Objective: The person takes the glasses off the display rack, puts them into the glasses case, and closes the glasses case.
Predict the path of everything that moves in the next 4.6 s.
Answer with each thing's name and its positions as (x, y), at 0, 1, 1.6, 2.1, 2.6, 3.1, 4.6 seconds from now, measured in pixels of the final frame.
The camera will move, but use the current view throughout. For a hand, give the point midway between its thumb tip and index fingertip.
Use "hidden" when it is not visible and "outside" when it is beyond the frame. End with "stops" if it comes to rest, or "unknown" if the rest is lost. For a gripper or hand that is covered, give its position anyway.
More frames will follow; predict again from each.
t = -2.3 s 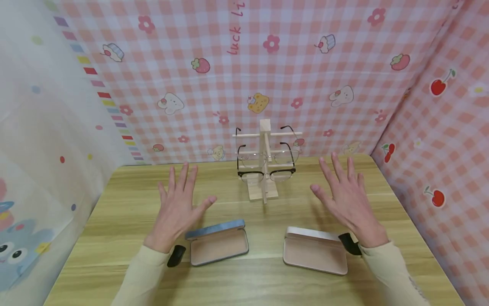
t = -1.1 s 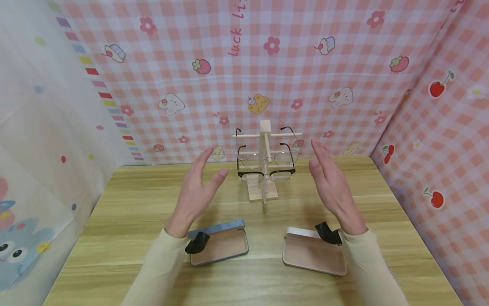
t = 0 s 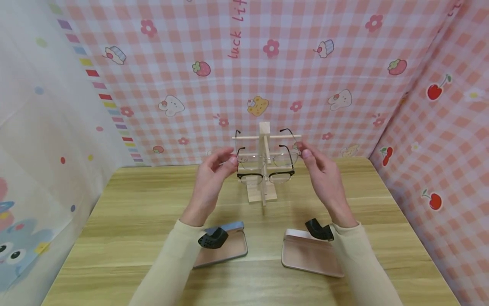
thin metal-framed glasses: (266, 156) (265, 157) (268, 165) (268, 170) (266, 175) (265, 179) (262, 181)
left hand: (235, 155) (236, 153) (236, 155) (233, 159) (230, 161) (231, 169) (226, 175)
right hand: (299, 146) (295, 147) (300, 151) (301, 157) (300, 163) (298, 171) (290, 180)

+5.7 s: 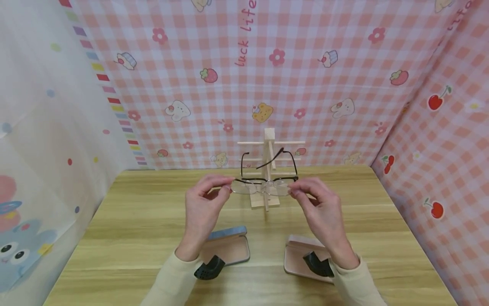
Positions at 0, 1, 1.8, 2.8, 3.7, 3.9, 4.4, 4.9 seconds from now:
thin metal-framed glasses: (262, 186) (256, 194) (250, 206) (235, 227) (223, 247) (221, 249) stops
left hand: (230, 182) (229, 192) (224, 204) (212, 224) (199, 245) (198, 248) stops
right hand: (288, 188) (283, 191) (274, 204) (260, 222) (246, 237) (244, 240) stops

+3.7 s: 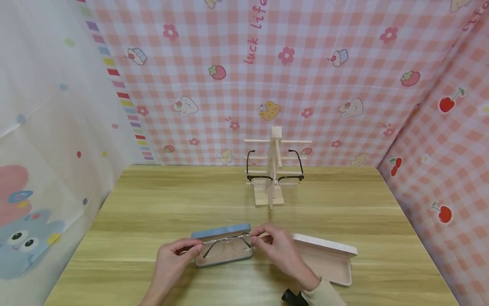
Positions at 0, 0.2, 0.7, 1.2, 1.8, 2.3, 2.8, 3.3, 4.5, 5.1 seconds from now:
left hand: (204, 241) (203, 243) (203, 245) (204, 245) (195, 244) (182, 223) (200, 225) (203, 228) (203, 238) (203, 244)
right hand: (250, 235) (249, 237) (246, 238) (245, 238) (251, 233) (254, 221) (243, 218) (240, 221) (239, 237) (239, 244)

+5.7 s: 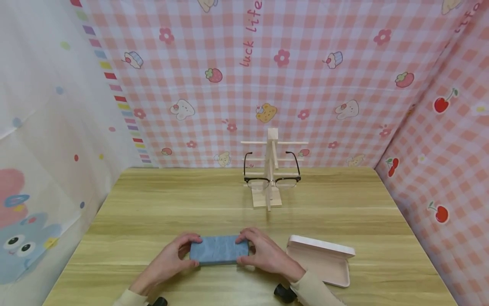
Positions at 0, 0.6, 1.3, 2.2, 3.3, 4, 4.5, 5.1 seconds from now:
black half-rim glasses: (272, 180) (272, 180) (272, 180) (272, 180) (272, 181) (272, 185) (273, 195) (274, 206)
left hand: (203, 245) (213, 217) (227, 189) (238, 172) (243, 172) (243, 174) (243, 183) (244, 193)
right hand: (235, 245) (259, 217) (299, 186) (302, 168) (295, 167) (296, 171) (297, 179) (299, 192)

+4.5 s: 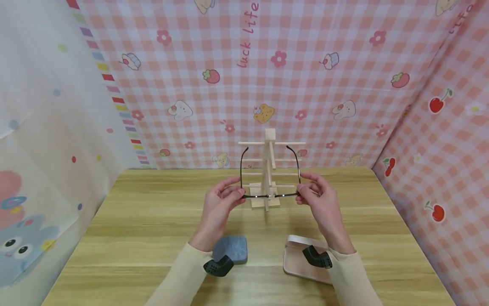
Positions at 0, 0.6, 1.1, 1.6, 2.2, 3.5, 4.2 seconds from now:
black half-rim glasses: (270, 196) (272, 206) (272, 208) (272, 206) (267, 206) (263, 204) (263, 204)
left hand: (241, 183) (242, 193) (242, 199) (240, 200) (237, 200) (233, 197) (234, 197)
right hand: (295, 179) (296, 192) (298, 195) (299, 195) (294, 199) (287, 203) (286, 205)

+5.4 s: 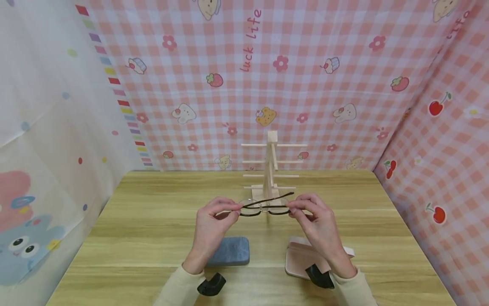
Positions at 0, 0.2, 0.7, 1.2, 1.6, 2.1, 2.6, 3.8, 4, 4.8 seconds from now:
black half-rim glasses: (264, 207) (264, 209) (265, 210) (270, 212) (281, 218) (293, 229) (306, 245) (316, 264) stops
left hand: (240, 206) (241, 207) (241, 208) (245, 210) (253, 215) (265, 222) (279, 233) (291, 250) (290, 250) (283, 241)
right hand: (286, 206) (286, 206) (286, 207) (291, 210) (301, 218) (314, 230) (325, 248) (335, 260) (334, 260) (351, 251)

